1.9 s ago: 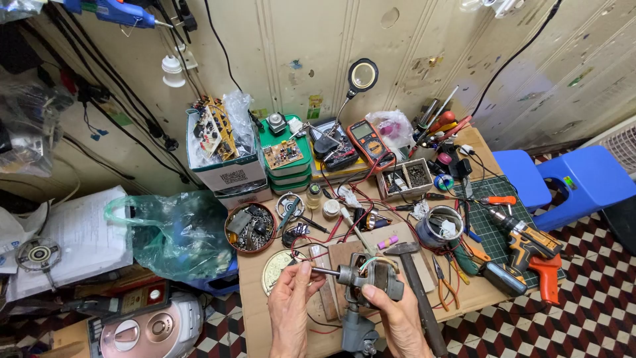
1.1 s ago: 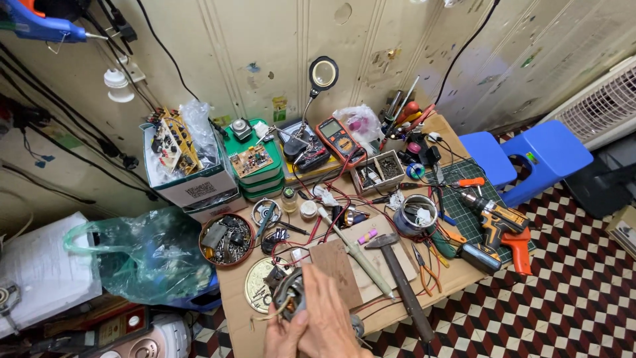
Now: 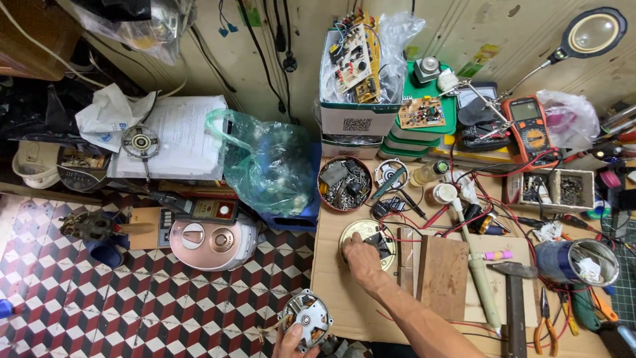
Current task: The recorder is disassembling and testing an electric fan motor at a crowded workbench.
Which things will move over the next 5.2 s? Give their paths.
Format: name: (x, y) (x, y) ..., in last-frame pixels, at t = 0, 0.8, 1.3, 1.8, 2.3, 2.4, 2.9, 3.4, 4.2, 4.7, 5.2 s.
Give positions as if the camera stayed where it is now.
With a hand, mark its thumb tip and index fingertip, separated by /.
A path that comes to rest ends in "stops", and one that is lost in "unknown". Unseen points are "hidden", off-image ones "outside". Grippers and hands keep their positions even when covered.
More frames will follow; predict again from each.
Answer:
electric fan motor: (306, 319) (331, 310) (352, 316) (374, 319) (424, 314) (441, 306) (455, 278) (475, 295) (449, 290) (440, 291) (443, 294)
small metal screw: hidden (341, 278) (364, 300) (392, 303) hidden hidden hidden hidden hidden hidden hidden
left hand: (312, 340)/(299, 323) (321, 319)/(318, 291) (349, 329)/(341, 292) (370, 332)/(362, 292) (436, 333)/(412, 281) (459, 330)/(423, 274) (472, 303)/(434, 254) (482, 311)/(448, 261) (467, 313)/(427, 257) (457, 317)/(418, 262) (457, 319)/(422, 264)
right hand: (360, 255)/(354, 243) (348, 287)/(349, 276) (374, 313)/(370, 294) (400, 311)/(398, 302) (523, 350)/(494, 340) (535, 356)/(504, 346) (528, 312)/(510, 309) (530, 283)/(515, 273) (490, 280)/(485, 281) (479, 283)/(472, 286) (515, 290)/(494, 287)

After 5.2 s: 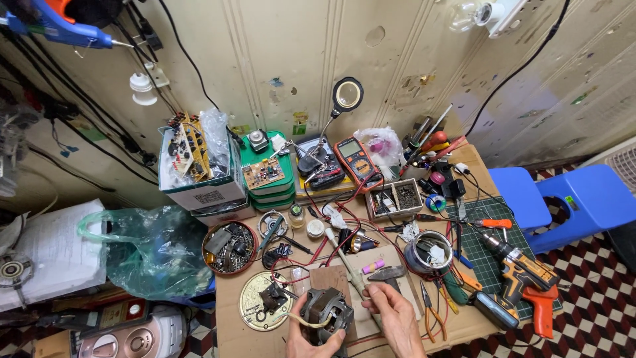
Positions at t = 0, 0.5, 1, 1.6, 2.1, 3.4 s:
electric fan motor: (326, 314) (332, 314) (334, 316) (334, 317) (330, 318) (301, 336)
left hand: (338, 332)/(307, 293) (345, 332)/(313, 292) (351, 338)/(316, 293) (350, 337)/(316, 294) (347, 332)/(310, 294) (320, 356)/(279, 316)
right hand: (376, 287)/(366, 290) (368, 294)/(362, 292) (357, 301)/(357, 291) (357, 298)/(356, 292) (350, 298)/(350, 294) (321, 313)/(322, 316)

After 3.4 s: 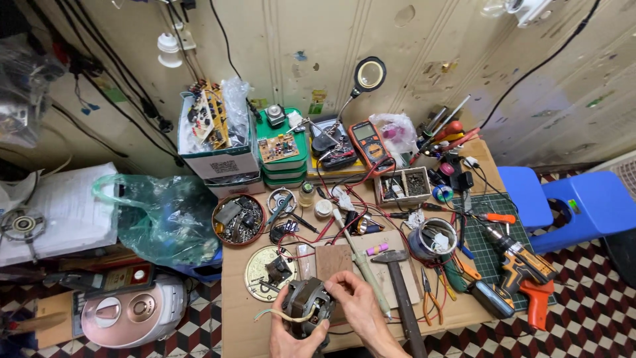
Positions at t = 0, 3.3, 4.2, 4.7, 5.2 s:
electric fan motor: (307, 304) (234, 319) outside (223, 348) (232, 311)
left hand: (324, 324)/(287, 285) (222, 316)/(225, 314) outside unknown
right hand: (329, 284)/(329, 287) (454, 269)/(465, 261) (260, 280)/(257, 273) (268, 274)/(263, 269) (273, 265)/(273, 260)

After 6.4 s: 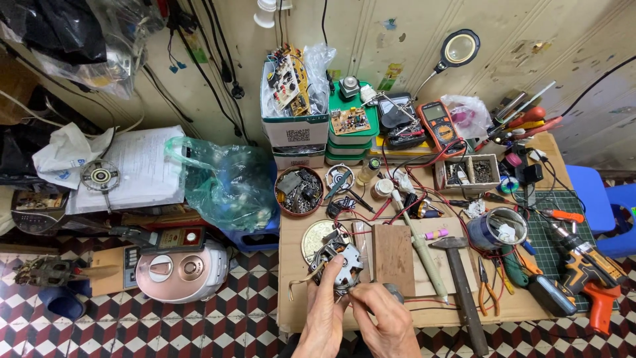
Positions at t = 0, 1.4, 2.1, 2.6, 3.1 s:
electric fan motor: (339, 266) (438, 270) (432, 279) (427, 285) (426, 282)
orange and black cordless drill: (585, 262) (585, 262) (593, 253) (591, 239) (604, 245)
left hand: (334, 264)/(331, 258) (433, 265)/(431, 259) unknown
right hand: (354, 301)/(355, 290) (557, 292)/(551, 299) (559, 259)/(559, 267) (565, 254)/(575, 267) (567, 254)/(569, 265)

